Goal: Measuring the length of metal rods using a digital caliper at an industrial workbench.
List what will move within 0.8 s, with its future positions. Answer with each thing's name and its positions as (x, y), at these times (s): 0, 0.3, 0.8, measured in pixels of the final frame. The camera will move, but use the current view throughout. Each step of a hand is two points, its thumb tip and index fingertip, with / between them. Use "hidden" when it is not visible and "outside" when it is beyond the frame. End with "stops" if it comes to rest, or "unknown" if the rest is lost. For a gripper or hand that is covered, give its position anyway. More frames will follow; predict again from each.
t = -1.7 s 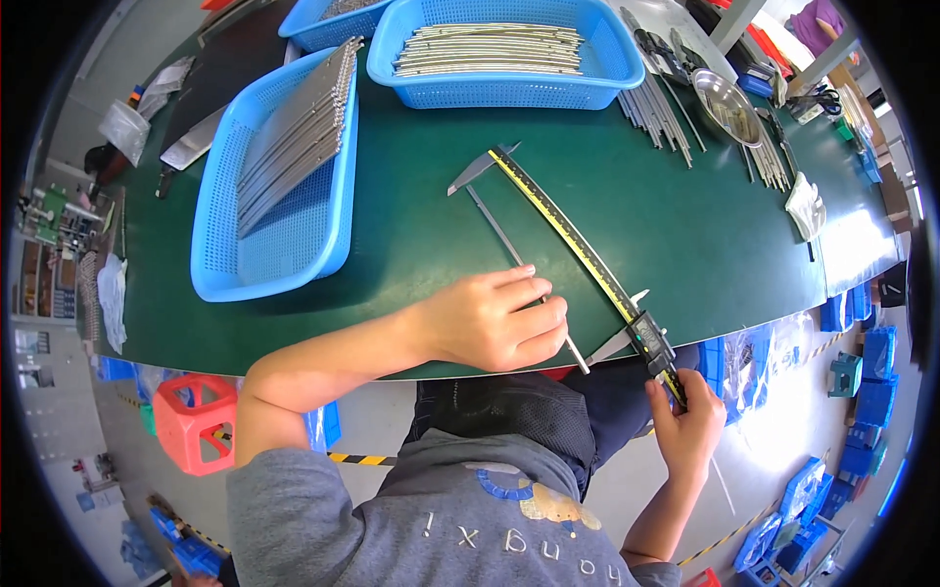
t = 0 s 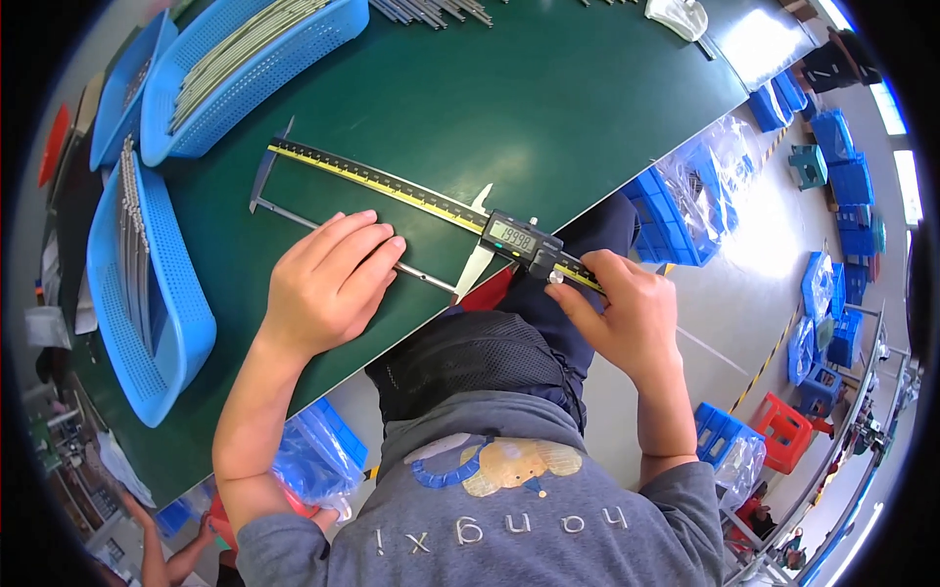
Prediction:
digital caliper: (441, 207) (435, 188) (441, 173)
left hand: (383, 266)/(396, 245) (377, 256)/(380, 239) (279, 54)/(279, 59)
right hand: (549, 290)/(588, 280) (561, 279)/(591, 264) (571, 264)/(598, 254)

